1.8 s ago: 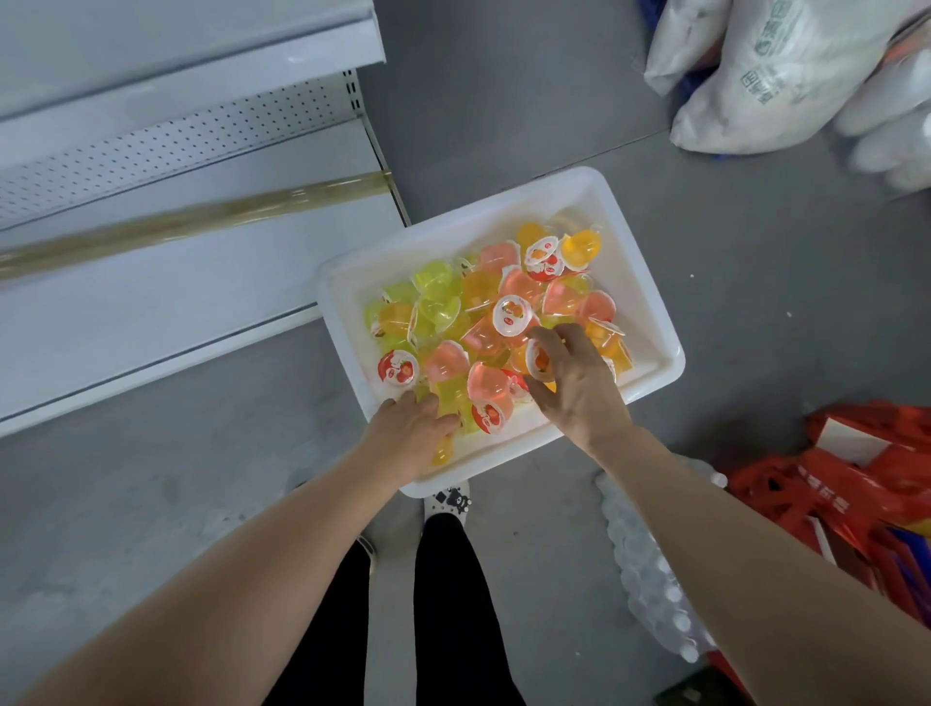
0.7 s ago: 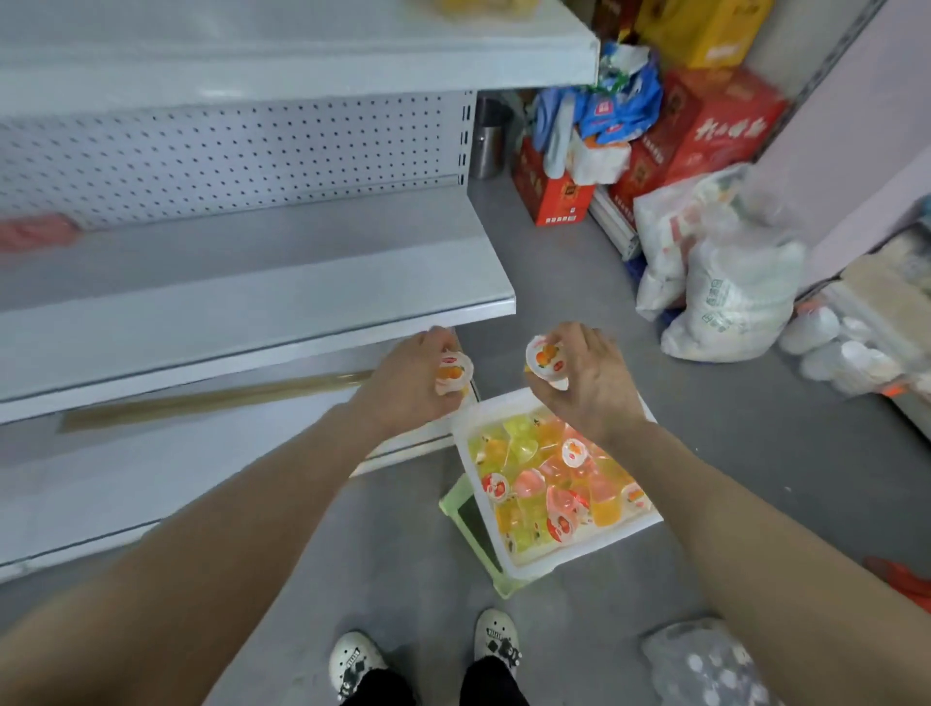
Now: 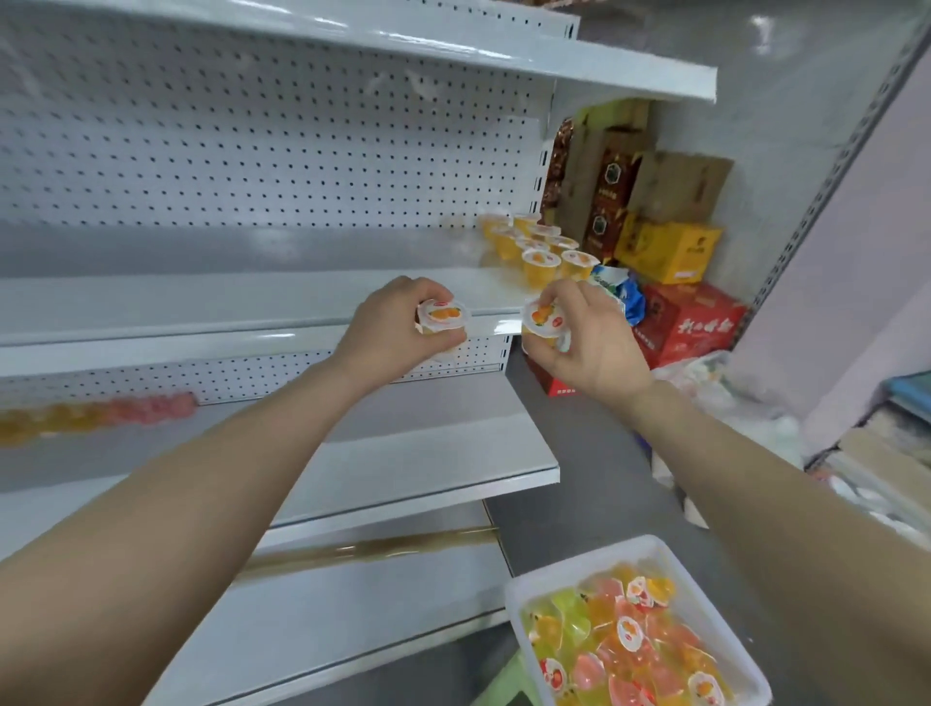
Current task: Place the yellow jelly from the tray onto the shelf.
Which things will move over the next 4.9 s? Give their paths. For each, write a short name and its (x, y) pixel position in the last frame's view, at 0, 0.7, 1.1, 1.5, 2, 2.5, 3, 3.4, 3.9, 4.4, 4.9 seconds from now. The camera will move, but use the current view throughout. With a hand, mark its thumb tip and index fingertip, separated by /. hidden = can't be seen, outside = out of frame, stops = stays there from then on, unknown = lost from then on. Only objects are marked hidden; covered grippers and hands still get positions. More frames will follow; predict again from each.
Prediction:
yellow jelly cup: (544, 322) (482, 215) (466, 223) stops
yellow jelly cup: (441, 316) (419, 236) (417, 231) (438, 236) (471, 241) stops
yellow jelly cup: (545, 630) (545, 630) (545, 630) (545, 630) (545, 630) (545, 630) (545, 630) (545, 630) (545, 630) (552, 637) (549, 603)
yellow jelly cup: outside outside outside outside outside outside outside outside outside outside (608, 668)
left hand: (464, 338)/(449, 303) (435, 246)/(422, 223) (431, 242)/(420, 219) (451, 246)/(443, 223) (484, 248)/(475, 223) (484, 246)/(478, 225) (580, 382)/(585, 360) (600, 561)/(603, 536) (553, 643)/(553, 617) (549, 646)/(554, 615) (554, 619)/(544, 589)
right hand: (530, 337)/(546, 310) (477, 218)/(483, 207) (464, 227)/(467, 216) (463, 222)/(469, 217) (508, 213)/(503, 196) (545, 228)/(543, 210) (649, 403)/(648, 387) (675, 579)/(673, 556) outside/(608, 681) outside (605, 694)/(615, 663)

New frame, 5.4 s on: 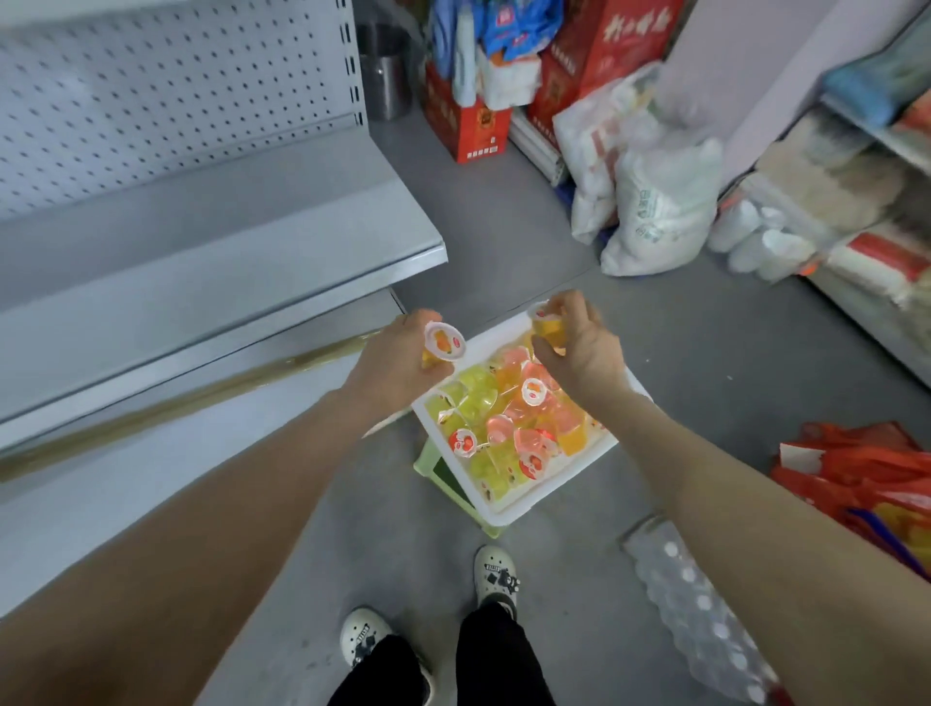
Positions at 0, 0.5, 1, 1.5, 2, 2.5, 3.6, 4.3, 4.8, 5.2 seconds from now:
yellow jelly cup: (442, 344) (310, 257) outside outside outside outside hidden hidden hidden hidden
yellow jelly cup: (550, 329) (468, 130) outside outside outside stops
left hand: (450, 368)/(438, 326) (338, 297)/(314, 208) outside outside outside outside (511, 299)/(511, 262) (524, 417)/(520, 393) (514, 416)/(509, 398) (493, 390)/(514, 369)
right hand: (538, 339)/(550, 313) (452, 167)/(482, 128) outside outside outside outside (608, 304)/(610, 279) (575, 436)/(586, 426) (568, 455)/(587, 439) (564, 449)/(573, 429)

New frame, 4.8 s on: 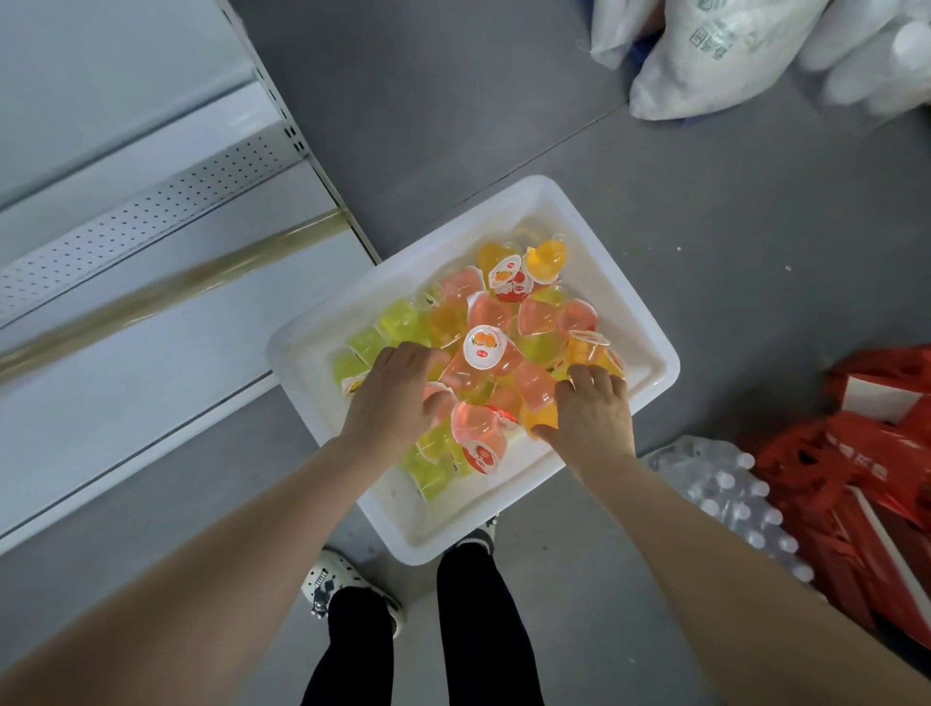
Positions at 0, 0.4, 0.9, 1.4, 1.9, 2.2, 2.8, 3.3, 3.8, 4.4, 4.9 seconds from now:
yellow jelly cup: (447, 320) (454, 325) (405, 355) (268, 369) hidden hidden hidden hidden hidden hidden hidden
yellow jelly cup: (540, 418) (542, 418) (545, 351) (460, 311) hidden hidden hidden hidden hidden hidden hidden
left hand: (444, 396)/(438, 364) (422, 341)/(456, 306) (405, 378)/(393, 331) (277, 414)/(243, 333) unknown
right hand: (535, 440)/(566, 413) (529, 432)/(547, 394) (526, 369)/(550, 319) (431, 346)/(459, 291) unknown

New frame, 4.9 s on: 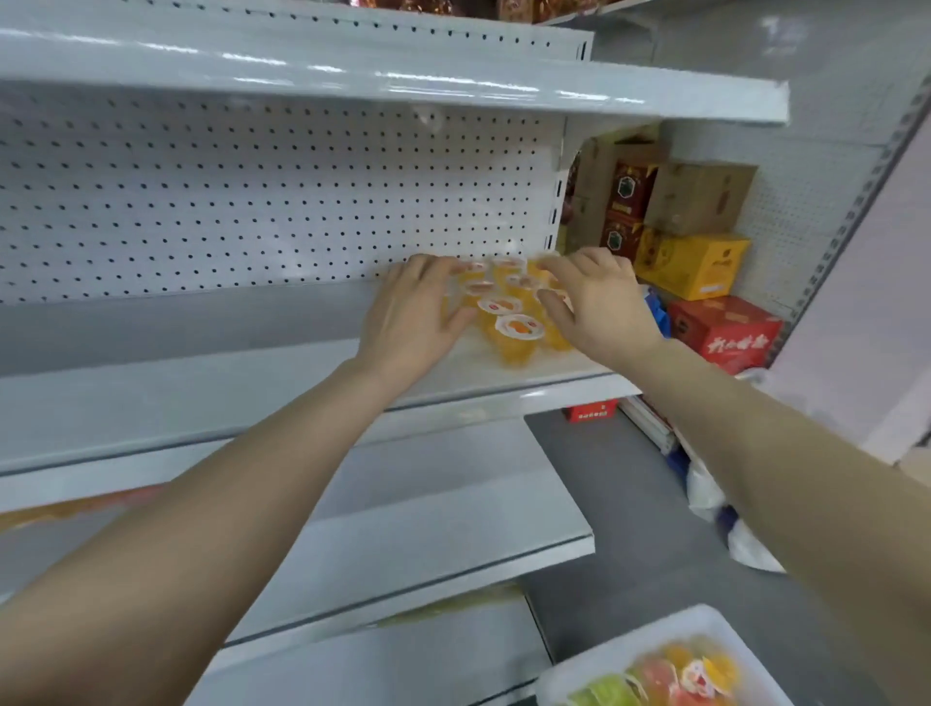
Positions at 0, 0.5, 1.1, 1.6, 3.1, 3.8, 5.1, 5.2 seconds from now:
yellow jelly cup: (720, 671) (720, 671) (720, 671) (720, 671) (633, 649) (446, 495) (403, 322) (423, 326)
yellow jelly cup: hidden hidden outside outside (739, 669) (599, 466) (452, 310) (452, 310)
left hand: (469, 308)/(458, 269) (671, 556)/(675, 515) outside/(711, 693) outside/(703, 676) (639, 672)/(644, 636) (482, 518)/(441, 465) (425, 346)/(399, 316) (446, 352)/(419, 321)
right hand: (546, 292)/(548, 269) (758, 558)/(753, 524) outside outside (725, 684)/(743, 648) (576, 492)/(615, 459) (453, 265)/(472, 275) (471, 256)/(486, 265)

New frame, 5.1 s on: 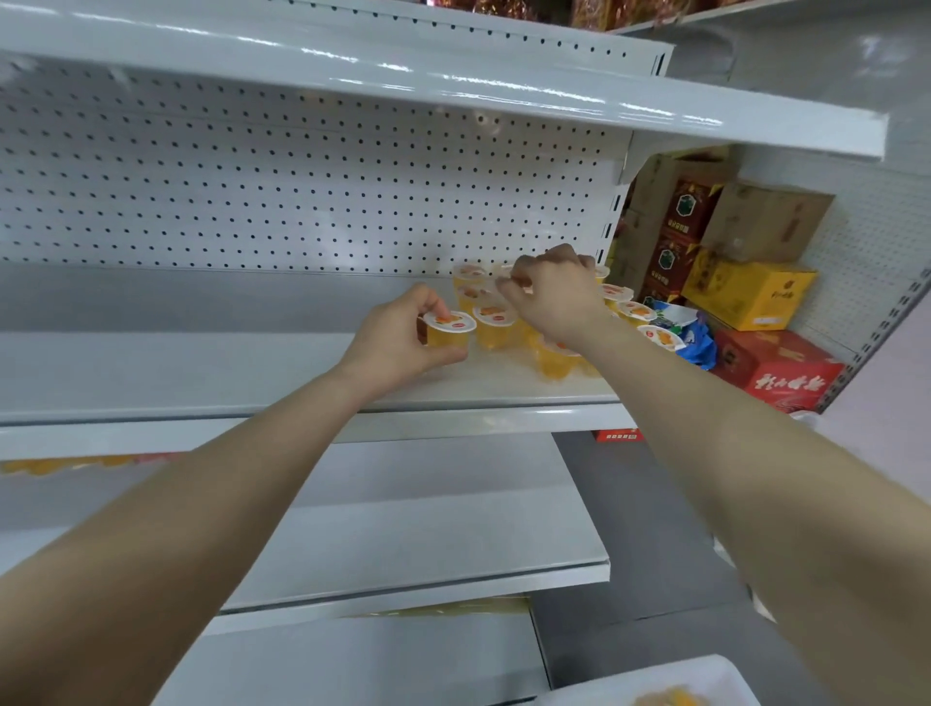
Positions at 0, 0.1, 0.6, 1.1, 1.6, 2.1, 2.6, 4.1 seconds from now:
yellow jelly cup: (448, 330) (466, 337) (496, 352) stops
yellow jelly cup: (683, 703) (683, 703) (683, 703) (683, 703) (683, 703) (683, 703) outside outside
left hand: (466, 357)/(445, 324) (486, 365)/(463, 331) (515, 380)/(490, 348) (549, 435)/(538, 396) outside/(690, 680) outside outside outside
right hand: (504, 278)/(521, 290) (522, 271)/(536, 282) (579, 291)/(586, 294) (677, 433)/(685, 420) outside outside outside outside

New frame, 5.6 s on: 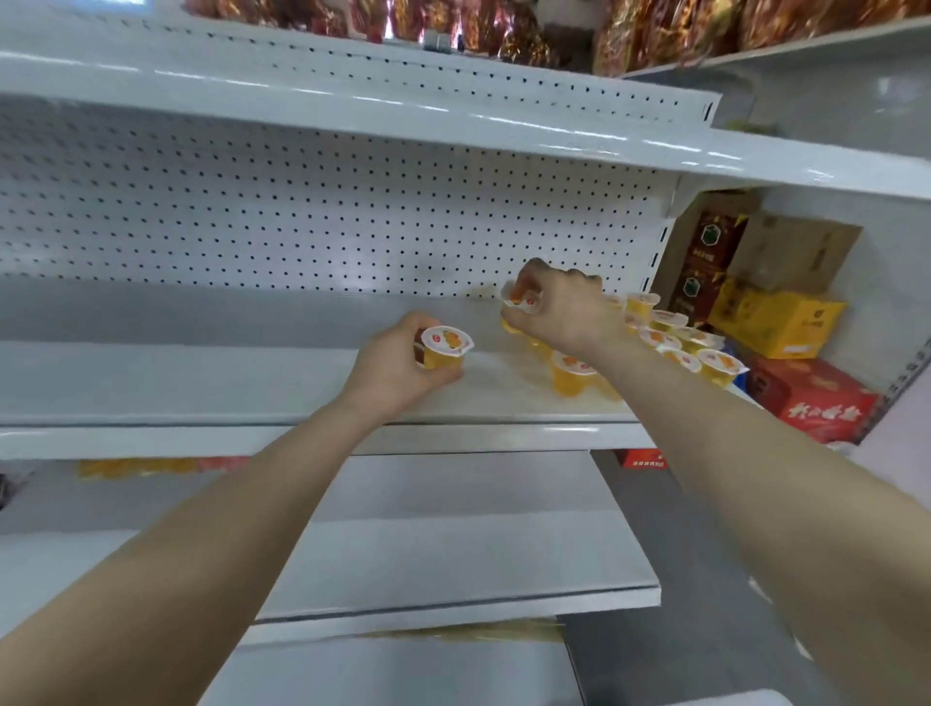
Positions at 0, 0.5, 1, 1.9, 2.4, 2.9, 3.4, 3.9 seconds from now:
yellow jelly cup: (444, 348) (440, 321) (478, 321) (498, 334) (498, 334) hidden hidden hidden
yellow jelly cup: (518, 306) (486, 303) (490, 305) (490, 305) (490, 305) hidden hidden hidden
left hand: (461, 371)/(441, 332) (457, 332)/(438, 312) (494, 337)/(477, 310) (515, 317)/(502, 274) (614, 513)/(607, 452) outside outside outside
right hand: (508, 305)/(522, 293) (481, 297)/(488, 289) (506, 280)/(510, 282) (569, 304)/(572, 288) (722, 519)/(723, 487) outside outside outside

